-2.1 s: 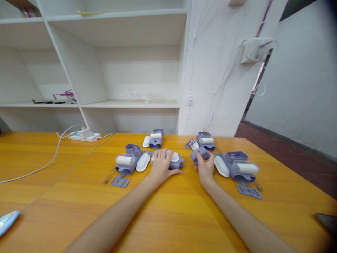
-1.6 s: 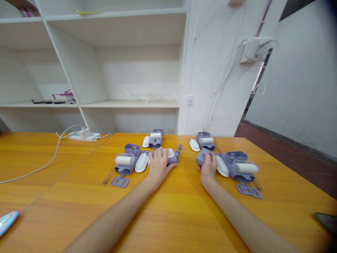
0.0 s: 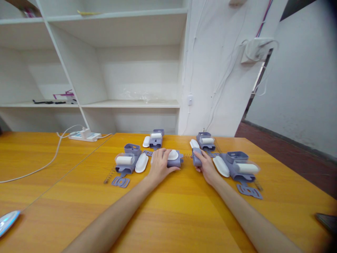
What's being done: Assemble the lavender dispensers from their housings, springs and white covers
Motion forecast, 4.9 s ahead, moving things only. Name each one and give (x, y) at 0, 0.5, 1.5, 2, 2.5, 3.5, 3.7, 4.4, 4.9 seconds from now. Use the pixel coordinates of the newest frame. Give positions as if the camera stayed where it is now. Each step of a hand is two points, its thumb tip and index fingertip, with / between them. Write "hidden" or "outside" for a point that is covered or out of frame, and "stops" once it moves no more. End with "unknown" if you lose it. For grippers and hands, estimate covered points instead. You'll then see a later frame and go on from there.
lavender end cap: (197, 157) (192, 160) (192, 161) (192, 161) (190, 162) (190, 162) (192, 162) (187, 164) (188, 165)
left hand: (179, 168)/(172, 151) (180, 170)/(174, 151) (181, 170)/(177, 153) (181, 172)/(179, 154) (182, 174)/(181, 157) (181, 168)/(171, 149) (177, 163)/(165, 145) (180, 163)/(164, 145) (180, 163)/(167, 147)
right hand: (196, 153)/(194, 152) (192, 156)/(190, 153) (189, 155)/(191, 154) (187, 156)/(189, 155) stops

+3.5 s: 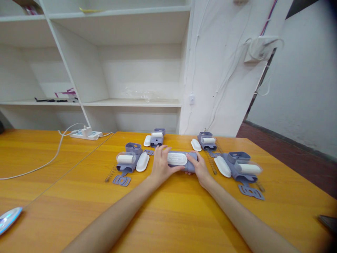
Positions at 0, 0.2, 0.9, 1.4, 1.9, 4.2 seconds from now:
lavender end cap: (192, 162) (193, 162) (189, 164) (190, 164) (189, 165) (179, 177)
left hand: (182, 167)/(172, 148) (179, 162)/(166, 144) (181, 162)/(166, 144) (182, 162)/(169, 146) (182, 161)/(169, 146) (185, 169)/(181, 150)
right hand: (189, 154)/(188, 154) (191, 155)/(190, 154) (189, 157)/(189, 155) (189, 157)/(189, 155) (190, 157)/(189, 157) (178, 165)/(191, 146)

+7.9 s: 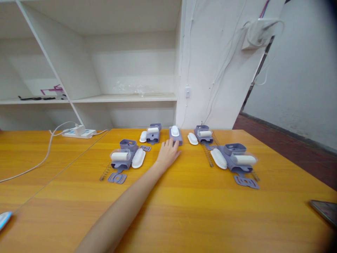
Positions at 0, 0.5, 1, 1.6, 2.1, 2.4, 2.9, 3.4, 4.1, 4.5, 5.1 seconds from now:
lavender housing with keyhole slots: (232, 157) (232, 157) (232, 157) (230, 158) (229, 157) (229, 157) (228, 156) (228, 156) (220, 150) (178, 154) (170, 156)
white roller: (244, 160) (244, 160) (244, 160) (242, 160) (241, 161) (241, 160) (240, 160) (240, 160) (236, 156) (185, 160) (174, 162)
clear plastic roller cover: (245, 158) (245, 158) (245, 158) (241, 158) (240, 158) (240, 158) (239, 158) (239, 157) (235, 153) (185, 157) (174, 160)
lavender end cap: (235, 148) (235, 148) (235, 148) (236, 149) (236, 149) (236, 149) (235, 148) (235, 148) (230, 142) (191, 147) (184, 149)
left hand: (181, 151)/(178, 143) (168, 191)/(168, 187) (168, 190)/(169, 184) (168, 190)/(170, 184) (168, 190)/(170, 184) (168, 190)/(170, 184) (168, 190)/(170, 184) (168, 190)/(170, 184) (168, 190)/(170, 184) (176, 179)/(173, 155) (170, 173)/(175, 156)

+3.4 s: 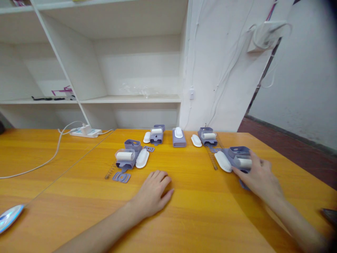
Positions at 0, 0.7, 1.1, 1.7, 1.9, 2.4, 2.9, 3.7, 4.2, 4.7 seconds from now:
lavender housing with keyhole slots: (233, 158) (225, 152) (182, 155) (174, 157) stops
white roller: (245, 163) (241, 158) (189, 161) (178, 163) stops
clear plastic roller cover: (244, 160) (240, 156) (188, 158) (178, 161) stops
lavender end cap: (240, 151) (234, 145) (195, 149) (188, 150) stops
lavender end cap: (159, 126) (159, 126) (159, 126) (159, 126) (159, 126) (159, 126) (168, 124) (170, 119) (171, 116) hidden
left hand: (171, 190)/(173, 184) (171, 191)/(173, 184) (180, 180)/(176, 156) (174, 173)/(179, 156) (175, 173)/(178, 156) (169, 153)/(171, 142) (167, 126)/(165, 124) (168, 130)/(168, 130) (168, 124)/(170, 124) (172, 136)/(175, 134)
right hand: (235, 164)/(252, 151) (230, 161)/(251, 146) (187, 166)/(195, 145) (175, 171)/(182, 152) (177, 168)/(183, 152) (178, 166)/(182, 151) (181, 166)/(184, 151) (187, 165)/(188, 151) (186, 166)/(188, 152) (185, 168)/(185, 155)

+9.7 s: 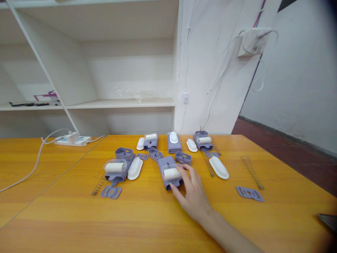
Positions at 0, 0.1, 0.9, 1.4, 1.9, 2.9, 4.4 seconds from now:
white roller: (172, 174) (172, 174) (174, 181) (165, 184) (148, 176) (180, 195) (179, 160)
clear plastic roller cover: (172, 171) (172, 171) (177, 178) (181, 185) (186, 168) (191, 168) hidden
right hand: (176, 185)/(176, 167) (176, 184)/(177, 167) (178, 186)/(181, 168) (182, 187)/(179, 168) (193, 178)/(189, 175) (185, 184)/(177, 177) (175, 159)/(179, 160)

